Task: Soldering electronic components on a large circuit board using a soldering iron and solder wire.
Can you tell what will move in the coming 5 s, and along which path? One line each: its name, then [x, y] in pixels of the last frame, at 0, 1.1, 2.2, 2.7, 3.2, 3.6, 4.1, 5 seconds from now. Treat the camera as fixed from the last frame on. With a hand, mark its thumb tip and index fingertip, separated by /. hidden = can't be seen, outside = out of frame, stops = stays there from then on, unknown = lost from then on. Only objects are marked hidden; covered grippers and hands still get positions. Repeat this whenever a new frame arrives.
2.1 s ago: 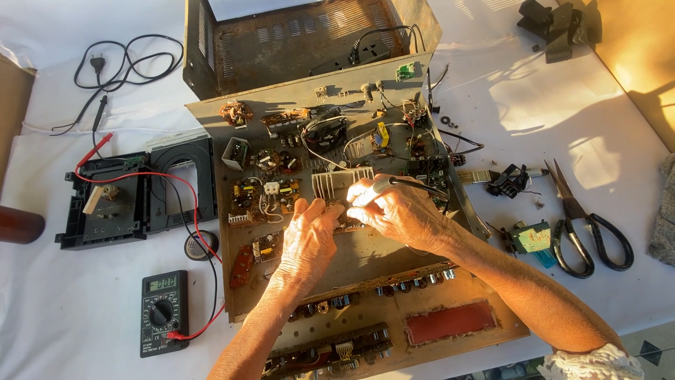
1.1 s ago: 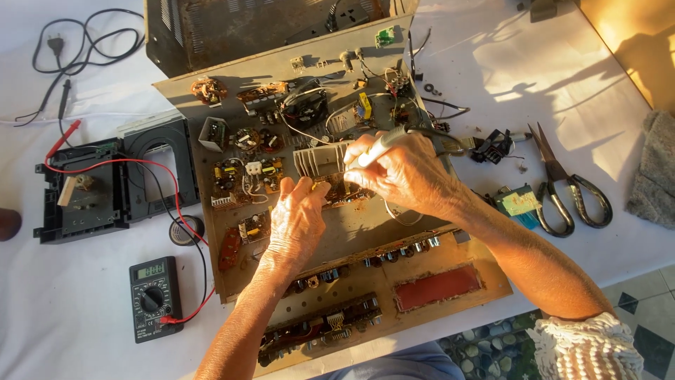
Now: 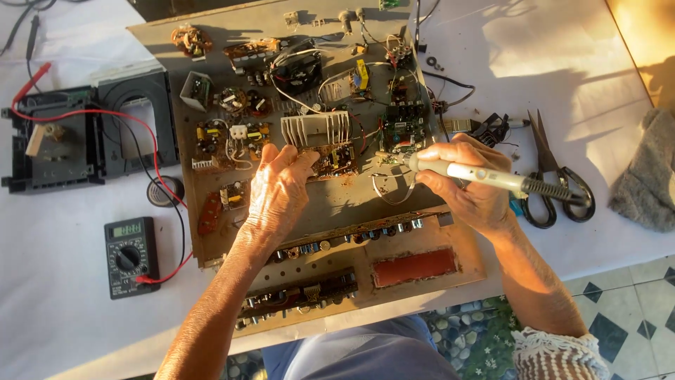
white soldering iron: [464, 172] [423, 165] [428, 162] [426, 160] [428, 161] [425, 158] [427, 155] [433, 143]
left hand: [307, 153]/[313, 158] [338, 176]/[348, 178] [334, 175]/[343, 181] [338, 174]/[345, 178] [338, 175]/[345, 178] [339, 174]/[344, 178] [335, 175]/[344, 179] [328, 175]/[337, 180]
right hand: [412, 173]/[418, 153] [382, 177]/[385, 160] [386, 173]/[389, 159] [387, 173]/[390, 158] [386, 171]/[391, 157] [387, 170]/[390, 157] [385, 169]/[391, 155] [391, 159]/[393, 145]

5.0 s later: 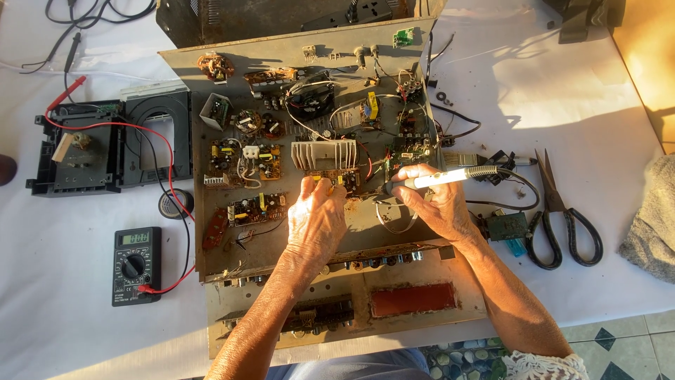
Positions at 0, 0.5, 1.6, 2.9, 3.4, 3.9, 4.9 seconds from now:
white soldering iron: [436, 178] [433, 183] [431, 210] [431, 214] [431, 219] [431, 218] [425, 221]
small circuit board with yellow parts: [340, 180] [340, 182] [339, 180] [345, 186] hidden hidden [355, 182]
left hand: [332, 200]/[340, 206] [330, 203]/[341, 209] [331, 202]/[341, 205] [356, 193]/[356, 176] [360, 200]/[364, 185] [356, 200]/[365, 188] [368, 190]/[359, 175]
right hand: [394, 190]/[397, 177] [391, 193]/[395, 180] [390, 211]/[391, 204] [390, 210]/[391, 206] [391, 213]/[391, 209] [388, 215]/[392, 210] [387, 217]/[387, 212]

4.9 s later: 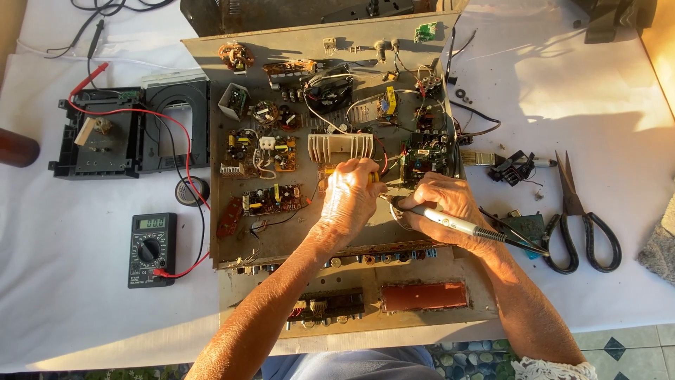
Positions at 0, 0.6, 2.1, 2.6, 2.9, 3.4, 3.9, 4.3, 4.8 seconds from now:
white soldering iron: [443, 218] [446, 216] [450, 213] [447, 217] [471, 203] [483, 194] [467, 201] [475, 200] [479, 201]
left hand: [384, 186]/[376, 171] [387, 195]/[383, 179] [375, 179]/[373, 163] [379, 184]/[377, 167] [377, 185]/[378, 166] [367, 178]/[376, 163] [363, 171]/[372, 163] stops
right hand: [403, 213]/[404, 207] [406, 212]/[407, 206] [407, 207]/[409, 200] [407, 209]/[409, 204] [422, 197]/[424, 190] [433, 190]/[437, 179] [419, 200]/[427, 185] [423, 198]/[433, 184] [426, 197]/[432, 182]

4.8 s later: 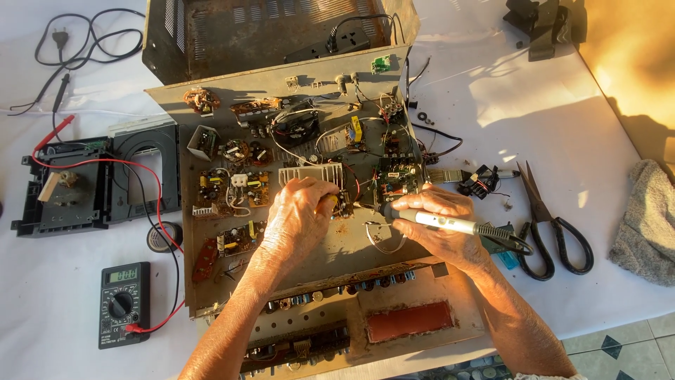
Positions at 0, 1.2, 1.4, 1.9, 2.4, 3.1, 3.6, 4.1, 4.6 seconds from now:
white soldering iron: [441, 222] [424, 229] [424, 230] [422, 233] [425, 231] [418, 231] stops
left hand: [328, 199]/[336, 191] [325, 206]/[329, 194] [321, 213]/[325, 199] [328, 214]/[334, 199] [330, 217]/[336, 202] [335, 219]/[342, 204] [332, 219]/[340, 206] [332, 219]/[339, 208] [330, 216]/[343, 216]
right hand: [390, 223]/[395, 207] [381, 231]/[385, 218] [383, 232]/[386, 218] [380, 234]/[384, 221] stops

